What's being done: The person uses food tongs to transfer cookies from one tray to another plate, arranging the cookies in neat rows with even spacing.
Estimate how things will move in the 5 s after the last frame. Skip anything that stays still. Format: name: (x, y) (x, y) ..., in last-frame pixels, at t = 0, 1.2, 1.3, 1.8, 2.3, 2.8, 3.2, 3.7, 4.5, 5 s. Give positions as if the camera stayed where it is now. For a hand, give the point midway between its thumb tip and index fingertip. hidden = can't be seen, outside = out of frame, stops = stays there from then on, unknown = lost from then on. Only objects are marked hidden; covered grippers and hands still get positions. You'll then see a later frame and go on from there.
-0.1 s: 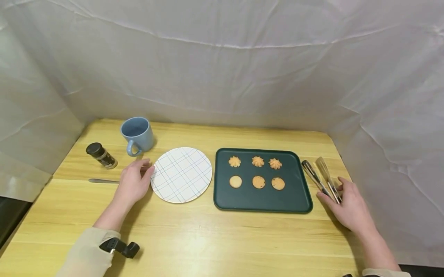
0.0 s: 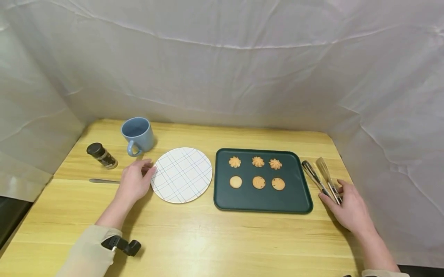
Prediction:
metal food tongs: (324, 182) (321, 173) (318, 172) (303, 170) (282, 176) (270, 180) (264, 180) (259, 183) stops
right hand: (331, 187) (329, 181) (327, 180) (310, 178) (289, 183) (278, 186) (272, 186) (267, 186) stops

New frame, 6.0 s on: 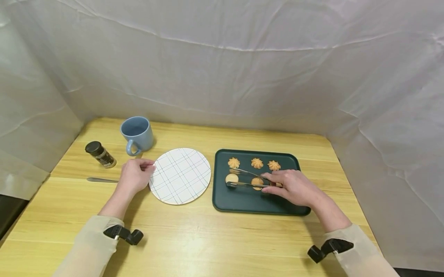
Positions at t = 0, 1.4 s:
metal food tongs: (253, 179) (230, 168)
pale round cookie: (232, 179) (208, 169)
right hand: (263, 184) (239, 171)

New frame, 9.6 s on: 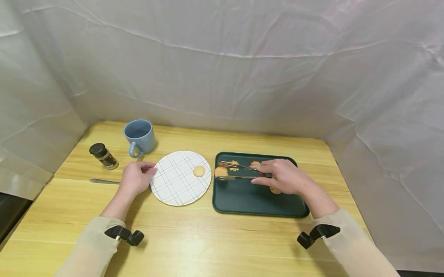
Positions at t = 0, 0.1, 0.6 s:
metal food tongs: (241, 172) (239, 171) (221, 169)
round chocolate chip cookie: (221, 172) (218, 172) (201, 171)
right hand: (253, 175) (249, 175) (233, 172)

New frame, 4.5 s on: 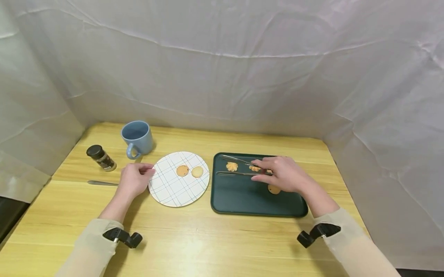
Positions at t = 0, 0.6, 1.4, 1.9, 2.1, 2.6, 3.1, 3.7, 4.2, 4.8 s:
metal food tongs: (243, 168) (270, 175) (292, 188) (296, 190) (297, 191) (297, 191) (296, 191) (296, 190) (295, 190) (289, 185)
round chocolate chip cookie: (274, 189) (274, 189) (274, 189) (274, 189) (274, 189) (274, 187) (274, 186) (274, 186) (273, 186) (266, 183)
right hand: (253, 172) (278, 181) (298, 192) (303, 196) (304, 196) (305, 196) (304, 195) (304, 195) (304, 195) (299, 189)

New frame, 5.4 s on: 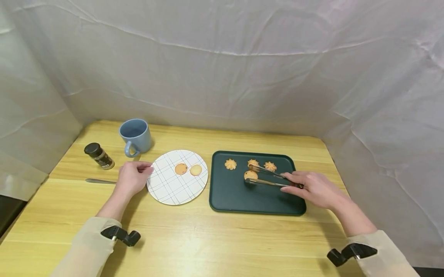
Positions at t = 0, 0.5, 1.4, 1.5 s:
metal food tongs: (273, 178) (257, 173) (228, 167) (225, 166)
round chocolate chip cookie: (250, 176) (236, 174) (207, 168) (205, 167)
right hand: (283, 182) (267, 178) (238, 169) (235, 169)

